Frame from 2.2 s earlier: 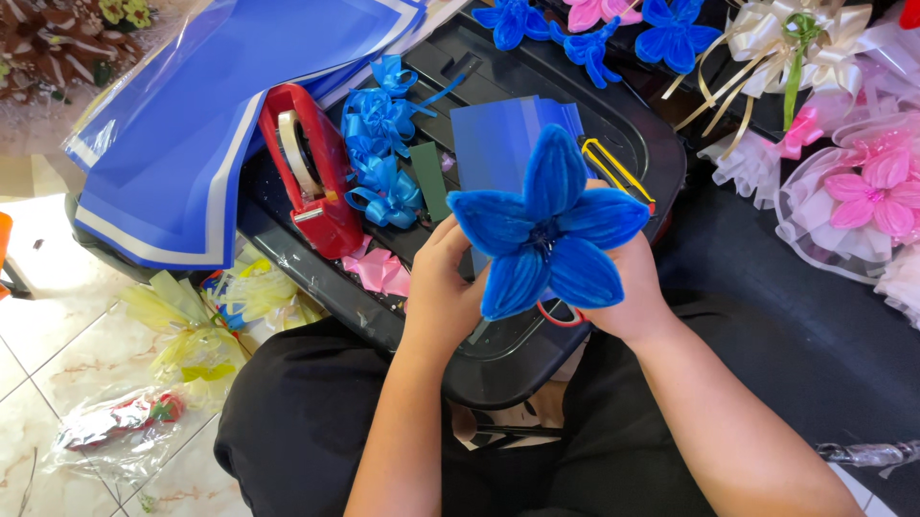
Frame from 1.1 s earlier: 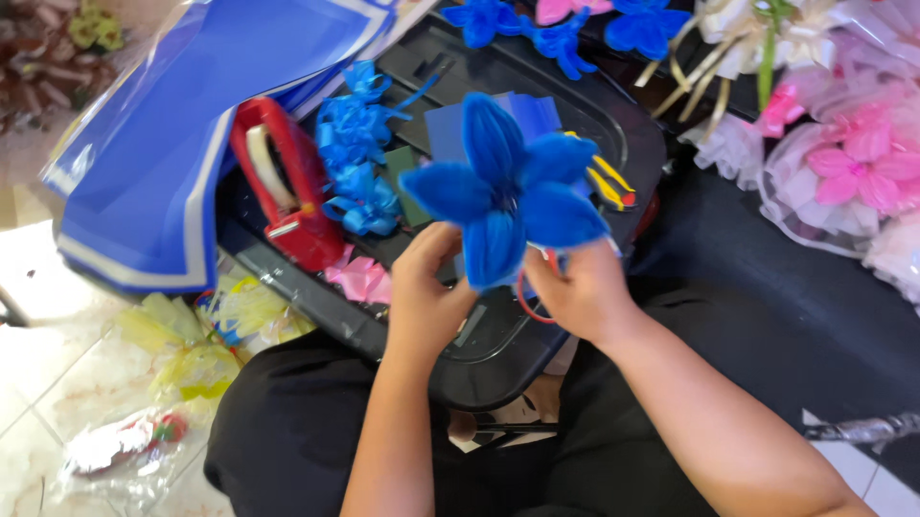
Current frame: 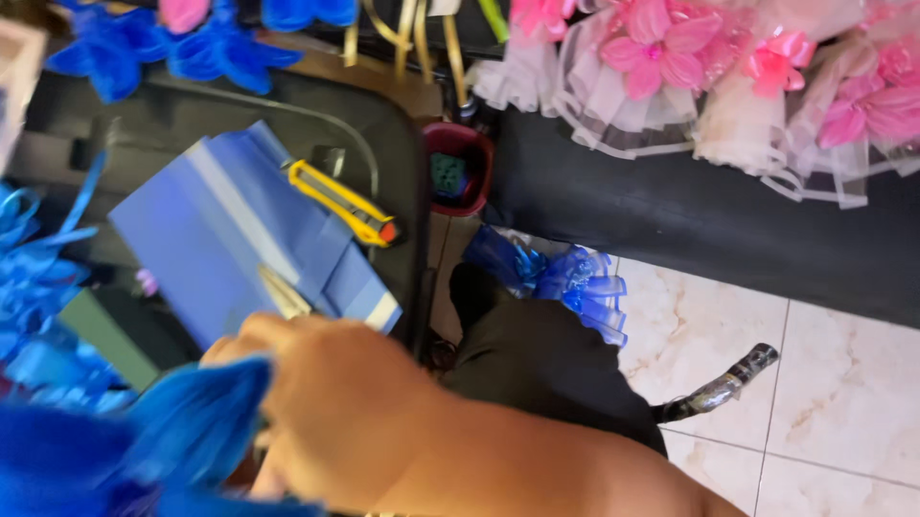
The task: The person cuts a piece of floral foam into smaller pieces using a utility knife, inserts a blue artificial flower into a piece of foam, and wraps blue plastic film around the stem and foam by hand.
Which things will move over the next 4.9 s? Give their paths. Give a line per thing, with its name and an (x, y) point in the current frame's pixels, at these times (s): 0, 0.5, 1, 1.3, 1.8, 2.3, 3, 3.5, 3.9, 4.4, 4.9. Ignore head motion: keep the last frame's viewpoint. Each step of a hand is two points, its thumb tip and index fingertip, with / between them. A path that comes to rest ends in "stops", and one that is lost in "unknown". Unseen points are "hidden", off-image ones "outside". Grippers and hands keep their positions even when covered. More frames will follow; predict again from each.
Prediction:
red-handled scissors: (292, 304) (308, 326) (308, 326) (308, 326) (308, 326) (305, 358) (204, 515) outside stops
translucent blue film sheet: (201, 244) (201, 244) (201, 244) (201, 244) (201, 244) (201, 244) (201, 244) (201, 244) (228, 260) (259, 247) (274, 301)
right hand: (279, 444)/(221, 403) (259, 463)/(199, 419) outside/(147, 438) (224, 488)/(166, 437) (209, 482)/(196, 419) (291, 382)/(306, 323) (249, 497)/(235, 466) (274, 391)/(236, 351) (277, 346)/(299, 333) (259, 278)/(231, 316) (189, 344)/(215, 371)

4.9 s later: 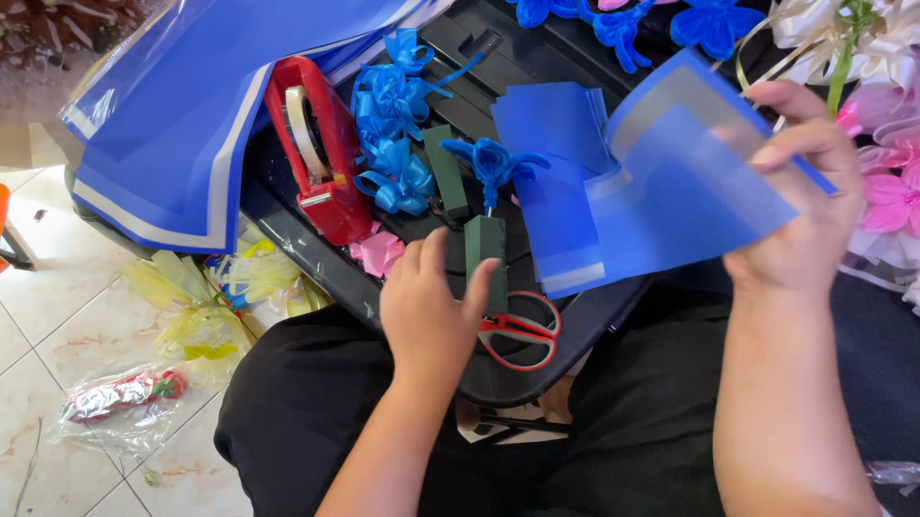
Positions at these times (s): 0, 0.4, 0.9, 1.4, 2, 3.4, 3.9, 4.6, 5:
blue flower in green foam block: (490, 184) (490, 184) (490, 184) (490, 184) (490, 184) (490, 184) (490, 184) (482, 189) (492, 209)
translucent blue film sheet: (690, 180) (561, 200) (493, 237) (388, 207) (378, 224) (483, 234) (484, 236) (641, 283) (582, 333)
left hand: (500, 267)/(453, 236) (522, 275)/(539, 263) (456, 233)/(467, 239) (316, 221)/(343, 235) (310, 215)/(355, 203) (495, 251)/(487, 266) (494, 248)/(490, 266) (495, 237)/(454, 245) (502, 275)/(485, 296)
right hand: (740, 154)/(760, 173) (555, 248)/(555, 215) (536, 255)/(533, 249) (529, 254)/(518, 245) (522, 297)/(467, 280) (485, 294)/(491, 274) (481, 300)/(492, 279) (622, 330)/(621, 315) (578, 380)/(572, 370)

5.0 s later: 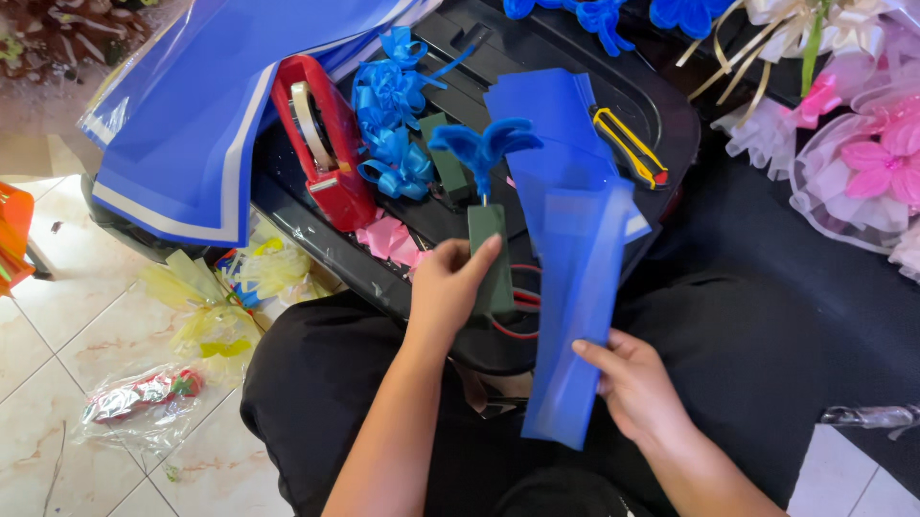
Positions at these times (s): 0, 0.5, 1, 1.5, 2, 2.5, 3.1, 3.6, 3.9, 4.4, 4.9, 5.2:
blue flower in green foam block: (483, 172) (537, 372) (544, 370) (548, 370) (541, 372) (541, 371) (538, 365) (541, 361) (538, 361) (541, 354) (541, 351) (541, 344)
translucent blue film sheet: (578, 302) (539, 281) (536, 286) (536, 287) (536, 285) (533, 284) (534, 285) (548, 280) (547, 282) (542, 280) stops
left hand: (498, 245)/(484, 267) (542, 444)/(528, 422) (551, 443)/(548, 433) (555, 440)/(553, 431) (554, 438)/(550, 430) (555, 437)/(554, 430) (555, 432)/(551, 425) (521, 397)/(520, 387) (525, 403)/(535, 400) stops
right hand: (576, 346)/(571, 338) (545, 377)/(542, 377) (546, 370)/(539, 362) (564, 388)/(557, 391) (559, 383)/(553, 383) (564, 384)/(555, 382) (549, 455)/(542, 408) (552, 450)/(545, 403) (554, 451)/(546, 406) (555, 452)/(572, 377) (555, 451)/(559, 417) (561, 439)/(563, 416)

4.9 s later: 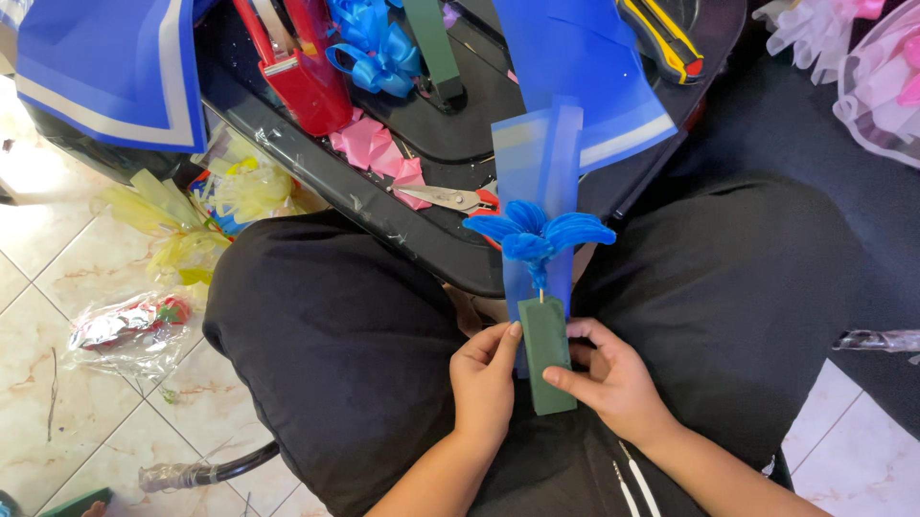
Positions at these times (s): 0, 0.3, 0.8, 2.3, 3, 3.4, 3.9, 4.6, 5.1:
blue flower in green foam block: (539, 258) (539, 251) (538, 252) (535, 252) (533, 251) (533, 253) (539, 252) (539, 248) (555, 240)
translucent blue film sheet: (538, 190) (537, 185) (540, 184) (541, 186) (540, 185) (539, 186) (538, 185) (536, 182) (602, 134)
left hand: (517, 326)/(529, 322) (517, 326)/(527, 323) (517, 324)/(527, 321) (543, 340)/(531, 324) (541, 341)/(531, 327) (543, 340)/(529, 328) (506, 327)/(510, 330) (513, 327)/(522, 334) (561, 339)/(529, 304)
right hand: (548, 374)/(553, 340) (554, 361)/(557, 339) (553, 358)/(552, 338) (572, 329)/(567, 332) (563, 331)/(565, 329) (571, 336)/(560, 336) (556, 347)/(563, 332) (557, 344)/(562, 330) (563, 342)/(575, 315)

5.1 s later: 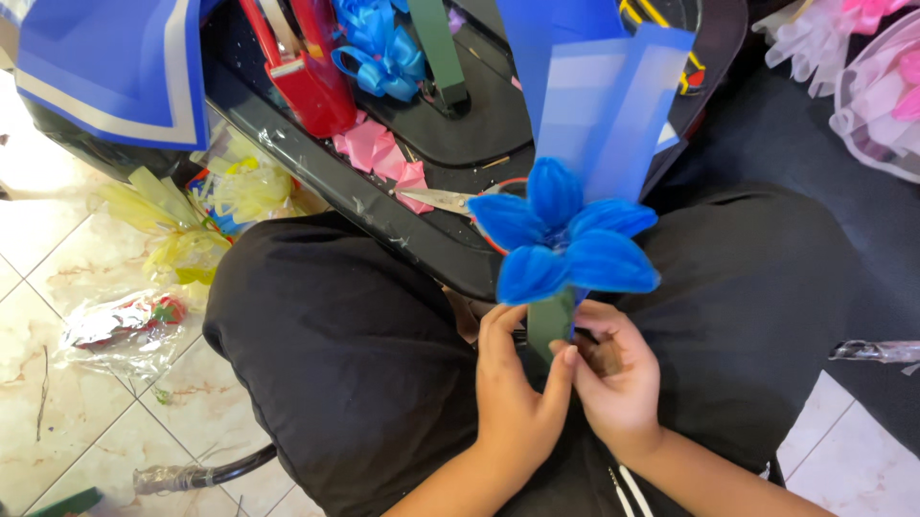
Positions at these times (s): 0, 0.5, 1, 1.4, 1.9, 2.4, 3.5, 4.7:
blue flower in green foam block: (558, 247) (554, 287) (573, 327) (595, 336) (530, 282) (496, 218) outside outside
translucent blue film sheet: (607, 144) (697, 189) (722, 251) (732, 286) (632, 193) (593, 106) outside outside
strip of clear tape: hidden hidden hidden hidden hidden hidden (293, 63) (366, 60)
left hand: (564, 346)/(531, 311) (546, 348)/(506, 295) (535, 346)/(503, 317) (545, 350)/(512, 317) (489, 339)/(466, 301) (465, 287)/(418, 251) (405, 64)/(340, 22) (411, 69)/(397, 32)
right hand: (564, 349)/(577, 322) (564, 360)/(548, 347) (612, 325)/(551, 300) (814, 172)/(613, 203) (853, 39)/(685, 56) outside (291, 59)/(304, 55) (441, 52)/(452, 71)

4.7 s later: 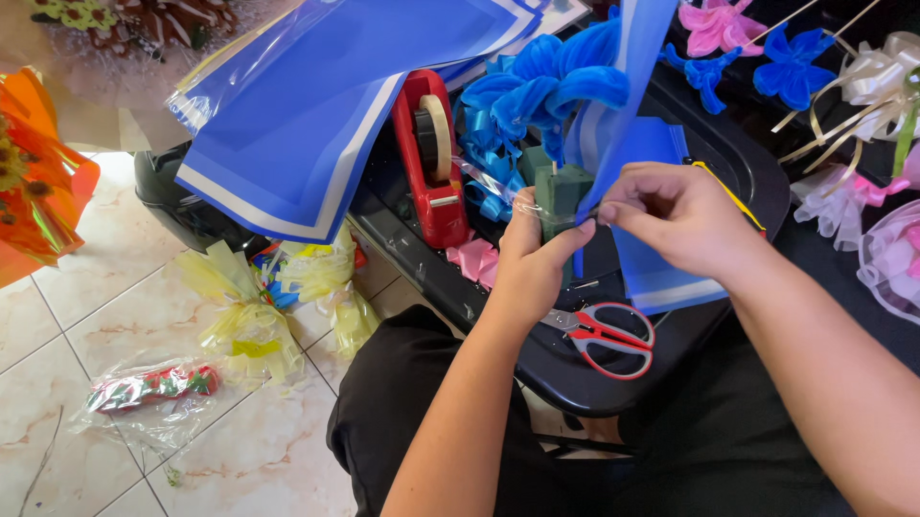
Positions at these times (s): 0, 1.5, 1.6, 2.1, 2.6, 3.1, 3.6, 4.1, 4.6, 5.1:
blue flower in green foam block: (558, 115) (550, 127) (558, 126) (600, 139) (546, 125) (579, 126) (666, 168) (681, 177) (679, 170) (651, 182)
translucent blue film sheet: (625, 93) (640, 106) (651, 111) (676, 128) (638, 129) (675, 79) (750, 101) (753, 132) (761, 117) (790, 101)
strip of clear tape: (539, 210) (534, 238) (543, 239) (590, 271) (645, 240) (593, 248) (565, 231) (569, 227) (573, 224) (592, 226)
left hand: (588, 225)/(568, 193) (588, 256)/(564, 225) (594, 263)/(572, 227) (629, 298)/(620, 244) (589, 242)/(556, 211) (551, 241)/(513, 207) (542, 238)/(535, 215) (565, 243)/(549, 217) (556, 236)/(556, 223) (611, 264)/(570, 215)
right hand: (601, 211)/(608, 225) (487, 201)/(498, 204) (510, 193)/(518, 196) (675, 143)/(685, 156) (696, 257)/(699, 267) (627, 262)/(625, 276) (578, 241)/(570, 246) (594, 257)/(568, 224) (621, 275)/(580, 223) (631, 301)/(610, 291)

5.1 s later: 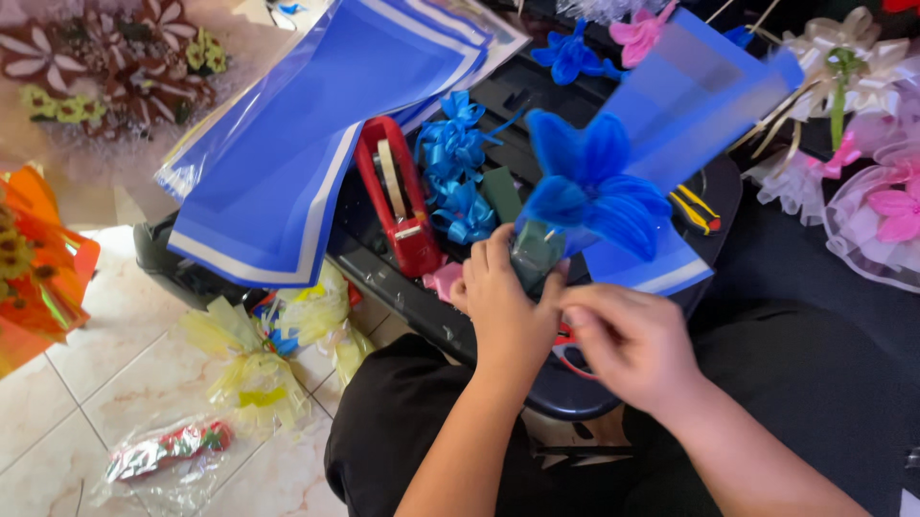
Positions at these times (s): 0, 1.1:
blue flower in green foam block: (582, 194) (682, 367)
translucent blue film sheet: (683, 108) (746, 276)
left hand: (561, 273)/(516, 234) (691, 400)/(645, 378)
right hand: (574, 305)/(554, 299) (748, 230)/(723, 218)

